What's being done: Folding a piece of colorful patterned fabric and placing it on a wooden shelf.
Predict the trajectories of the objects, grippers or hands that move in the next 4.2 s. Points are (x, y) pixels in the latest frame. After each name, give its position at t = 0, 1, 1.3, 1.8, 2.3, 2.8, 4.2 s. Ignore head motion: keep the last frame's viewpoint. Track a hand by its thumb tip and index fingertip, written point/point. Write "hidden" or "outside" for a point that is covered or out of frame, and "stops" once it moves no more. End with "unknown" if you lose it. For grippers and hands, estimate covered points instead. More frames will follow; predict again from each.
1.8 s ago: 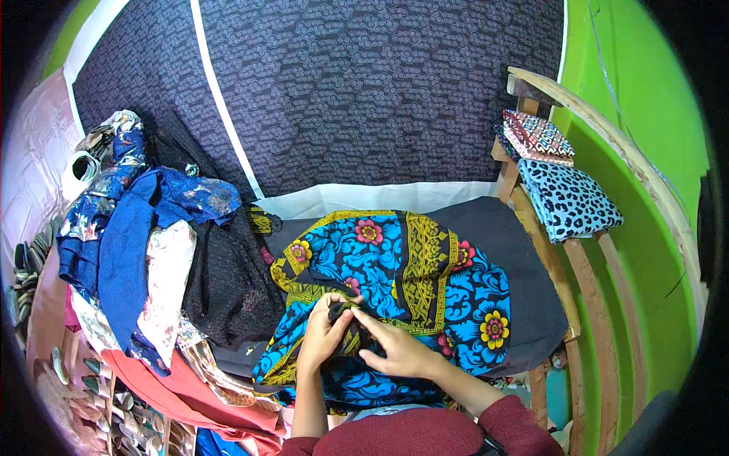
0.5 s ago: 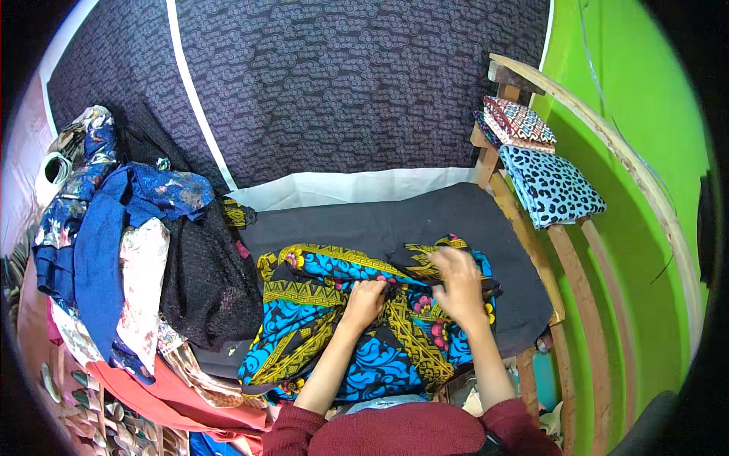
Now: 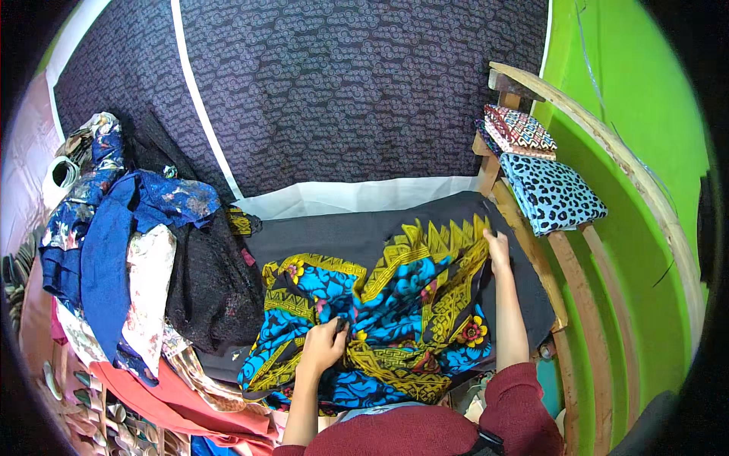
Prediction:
blue floral fabric with black and gold border: (374, 319) (347, 346) (350, 343) (356, 339) (353, 341) (349, 377) hidden
left hand: (344, 327)/(341, 328) (355, 321)/(334, 325) (355, 326)/(340, 326) (345, 315)/(344, 301) (349, 332)/(348, 314) (254, 402)/(256, 401) unknown
right hand: (488, 232)/(493, 230) (354, 334)/(348, 309) (373, 311)/(370, 298) (373, 311)/(371, 303) (363, 332)/(357, 318) (396, 369)/(376, 350) outside

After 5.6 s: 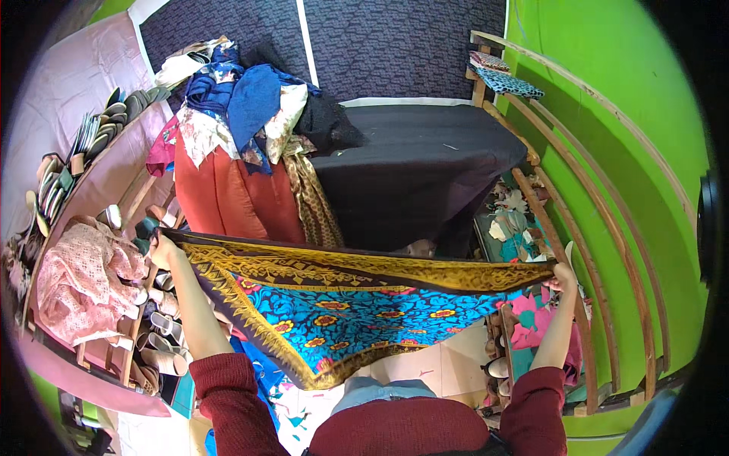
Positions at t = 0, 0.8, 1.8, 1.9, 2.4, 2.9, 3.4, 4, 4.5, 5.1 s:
blue floral fabric with black and gold border: (347, 306) (359, 299) (365, 304) (364, 288) (382, 313) (377, 337) (376, 337) (368, 316) (335, 287) (326, 278)
left hand: (155, 228)/(156, 236) (186, 220)/(187, 224) (247, 250)/(246, 249) (214, 254)/(214, 256) (318, 272)/(319, 276) (379, 301)/(374, 309) (371, 301)/(367, 300) (340, 227)/(343, 222) (234, 167)/(242, 161) (253, 169)/(263, 157)
right hand: (550, 267)/(545, 269) (567, 269)/(565, 269) (507, 250)/(506, 241) (540, 251)/(540, 243) (466, 270)/(465, 271) (387, 303)/(381, 302) (386, 323)/(386, 297) (395, 312)/(396, 300) (426, 305)/(426, 300) (391, 297)/(386, 279)

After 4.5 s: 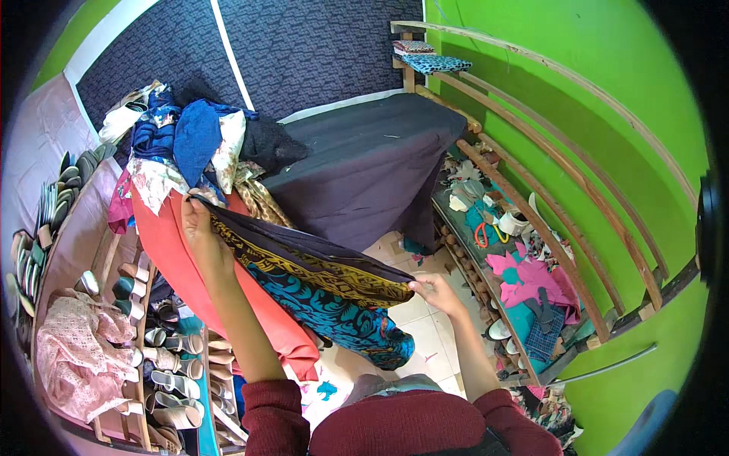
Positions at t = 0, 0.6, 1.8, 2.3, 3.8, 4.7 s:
blue floral fabric with black and gold border: (317, 291) (305, 284) (322, 283) (356, 264) (361, 272) (375, 169)
left hand: (195, 198)/(201, 191) (213, 194)/(219, 183) (219, 182)/(222, 183) (227, 182)/(233, 181) (256, 221)/(256, 223) (285, 143)/(280, 139)
right hand: (409, 288)/(408, 283) (373, 288)/(363, 272) (426, 331)/(429, 324) (469, 256)/(481, 245) (477, 210)/(481, 216) (456, 128)/(451, 121)

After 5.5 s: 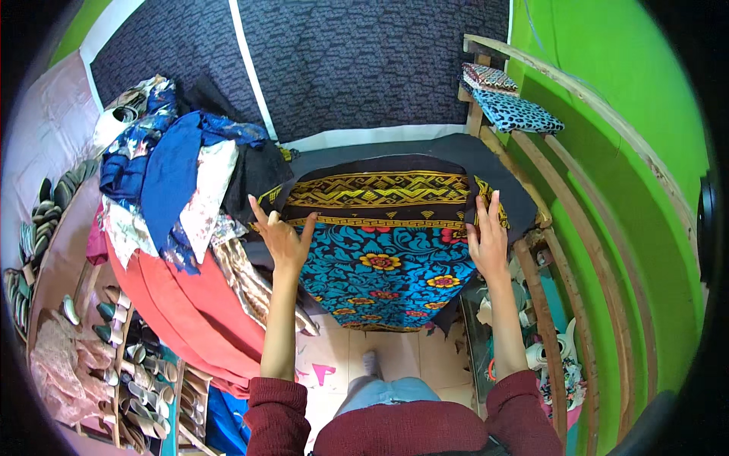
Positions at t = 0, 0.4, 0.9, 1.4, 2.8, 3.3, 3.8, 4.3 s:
blue floral fabric with black and gold border: (382, 251) (379, 189) (376, 180) (380, 212) (372, 210) (376, 222) (373, 228) (375, 228)
left hand: (315, 216)/(286, 221) (321, 137)/(293, 132) (331, 123)/(308, 114) (319, 159)/(314, 159) (290, 261)/(286, 258) (294, 269)/(286, 271) (301, 281)/(294, 284) (292, 274)/(289, 277)
right hand: (473, 226)/(481, 196) (460, 137)/(471, 113) (427, 117)/(425, 97) (432, 147)/(437, 152) (460, 244)/(468, 232) (460, 269)/(478, 258) (461, 258)/(466, 261) (462, 260)/(467, 262)

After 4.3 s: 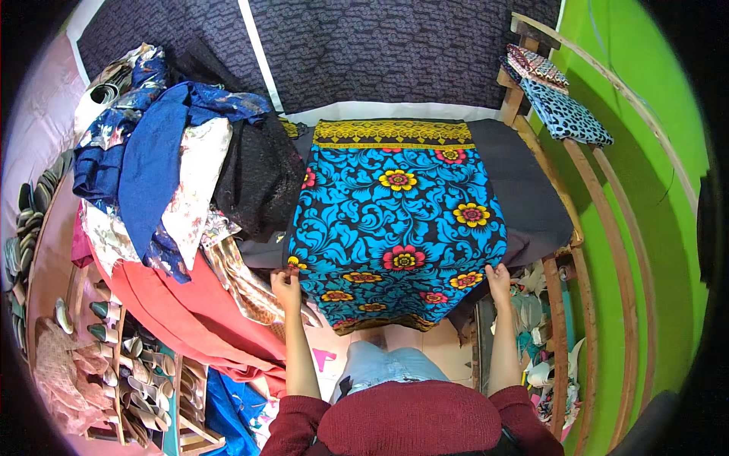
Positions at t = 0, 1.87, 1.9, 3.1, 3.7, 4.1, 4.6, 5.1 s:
blue floral fabric with black and gold border: (394, 222) (400, 207) (400, 208) (400, 232) (406, 253) (413, 266) (410, 279) (404, 270)
left hand: (296, 269)/(293, 271) (313, 204)/(297, 186) (311, 208)/(296, 190) (321, 315)/(318, 305) (309, 334)/(303, 321) (302, 329)/(297, 315) (297, 322)/(298, 311) (297, 321)/(296, 307)
right hand: (485, 266)/(490, 268) (493, 209)/(501, 193) (495, 212)/(503, 197) (468, 316)/(470, 298) (511, 343)/(508, 333) (510, 344)/(516, 345) (511, 357)/(514, 357) (512, 360)/(514, 352)

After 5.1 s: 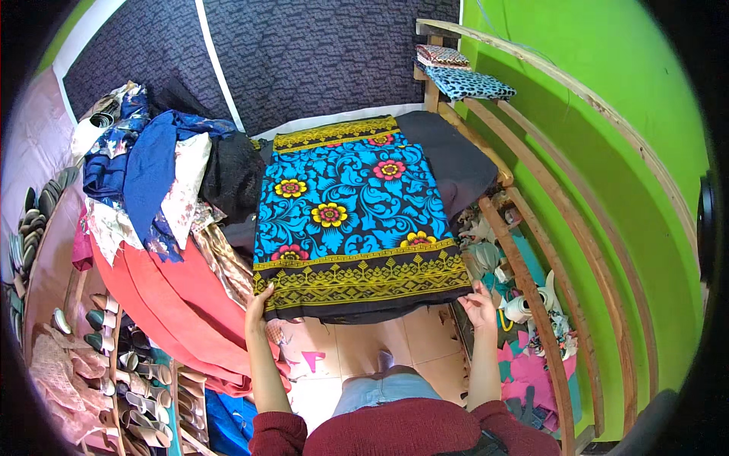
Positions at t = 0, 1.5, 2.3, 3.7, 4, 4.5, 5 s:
blue floral fabric with black and gold border: (351, 222) (363, 296) (353, 244) (347, 179) (352, 191) (347, 192) (349, 181)
left hand: (273, 287)/(271, 278) (242, 403)/(233, 378) (224, 315)/(220, 292) (264, 143)/(267, 145) (275, 158)/(269, 165) (269, 155)/(259, 167) (294, 153)/(279, 141)
right hand: (474, 288)/(474, 280) (528, 355)/(519, 348) (518, 280)/(503, 249) (399, 117)/(405, 119) (392, 133)/(401, 130) (388, 121)/(396, 128) (367, 132)/(370, 123)

